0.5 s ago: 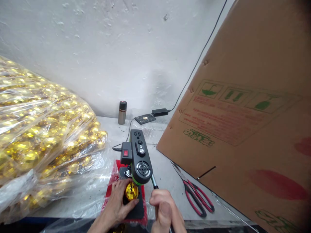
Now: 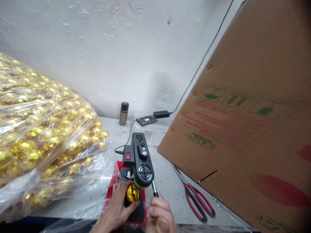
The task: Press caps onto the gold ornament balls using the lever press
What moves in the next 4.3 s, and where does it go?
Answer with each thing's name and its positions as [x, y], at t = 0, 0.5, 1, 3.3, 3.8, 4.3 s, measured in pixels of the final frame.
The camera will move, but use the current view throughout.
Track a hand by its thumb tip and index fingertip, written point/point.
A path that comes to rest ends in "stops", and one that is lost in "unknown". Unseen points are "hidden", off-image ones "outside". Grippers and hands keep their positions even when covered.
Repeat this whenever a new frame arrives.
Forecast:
black-handled press lever: [156, 195] [156, 195] [156, 196] hidden hidden [160, 189]
left hand: [134, 201]/[132, 185] [134, 200]/[133, 185] [134, 200]/[133, 184] [91, 167]/[97, 163] [102, 171]/[99, 170] unknown

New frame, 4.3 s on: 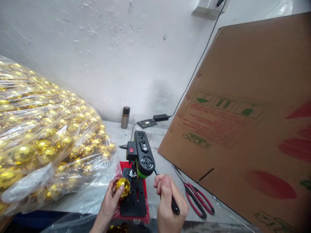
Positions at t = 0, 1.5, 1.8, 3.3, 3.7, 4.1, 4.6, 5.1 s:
black-handled press lever: [159, 177] [156, 186] [155, 187] [156, 186] [157, 182] [156, 182] [157, 181] [158, 179]
gold ornament ball: hidden [134, 191] [134, 192] [135, 192] [132, 222] hidden hidden hidden
gold ornament ball: hidden hidden hidden hidden hidden hidden [109, 187] [126, 187]
right hand: [163, 177]/[155, 197] [160, 199]/[146, 210] [162, 201]/[146, 211] [160, 194]/[150, 209] [162, 186]/[151, 201] [160, 189]/[150, 205] [160, 186]/[150, 200] [163, 181]/[154, 199]

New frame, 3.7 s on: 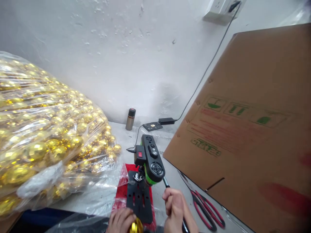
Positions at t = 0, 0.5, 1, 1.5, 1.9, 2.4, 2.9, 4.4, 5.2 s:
black-handled press lever: [168, 188] [166, 188] [167, 187] [170, 185] [169, 184] [169, 185] [166, 192] [164, 193] [167, 188]
gold ornament ball: hidden hidden [114, 189] [131, 189] [136, 190] [138, 195] [139, 195] [139, 195] [134, 222]
right hand: [174, 193]/[161, 208] [171, 196]/[159, 212] [171, 193]/[159, 206] [175, 188]/[165, 206] [173, 190]/[165, 207] [173, 191]/[165, 208] [170, 203]/[159, 217] [169, 208]/[156, 216] [171, 193]/[161, 210]

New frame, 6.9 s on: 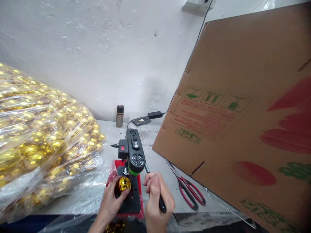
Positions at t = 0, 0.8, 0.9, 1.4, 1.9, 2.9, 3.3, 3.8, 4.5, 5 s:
black-handled press lever: [149, 174] [149, 174] [149, 174] [149, 173] [148, 182] [149, 184] [145, 186] [146, 182] [149, 176] [149, 174]
gold ornament ball: [124, 184] [120, 182] [120, 183] [128, 187] [128, 186] [128, 187] [128, 187] [121, 212] hidden hidden
gold ornament ball: hidden hidden hidden hidden hidden hidden hidden hidden [100, 181] [123, 184]
left hand: [125, 187]/[120, 177] [119, 185]/[118, 178] [120, 186]/[119, 178] [128, 193]/[127, 180] [129, 196]/[128, 181] [129, 196]/[130, 181] [129, 195]/[130, 180] [114, 205]/[117, 189] [102, 177]/[100, 171] [123, 183]/[119, 177]
right hand: [151, 177]/[144, 193] [152, 181]/[143, 195] [151, 180]/[143, 193] [152, 178]/[142, 191] [151, 194]/[140, 206] [152, 197]/[141, 207] [147, 203]/[136, 208] unknown

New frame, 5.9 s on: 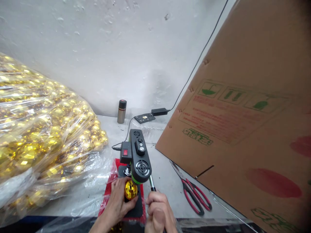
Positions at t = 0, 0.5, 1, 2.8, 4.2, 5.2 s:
gold ornament ball: hidden hidden hidden [103, 172] [130, 189] [131, 189]
left hand: [132, 196]/[130, 182] [132, 196]/[130, 181] [131, 195]/[130, 181] [104, 172]/[103, 163] [129, 197]/[131, 181] [130, 198]/[132, 183]
right hand: [157, 205]/[143, 217] [157, 207]/[143, 216] [158, 211]/[143, 216] [161, 194]/[147, 216] [158, 202]/[144, 215] [158, 207]/[144, 216]

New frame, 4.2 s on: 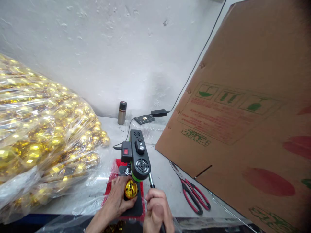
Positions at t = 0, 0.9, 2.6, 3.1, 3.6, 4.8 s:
black-handled press lever: [153, 187] [153, 187] hidden [155, 178] [156, 179] [153, 187]
gold ornament ball: hidden hidden hidden [106, 189] [127, 187] [131, 190]
left hand: [129, 197]/[131, 181] [131, 197]/[132, 183] [99, 157]/[102, 155] [103, 183]/[106, 179] [129, 191]/[124, 178] [130, 196]/[131, 183]

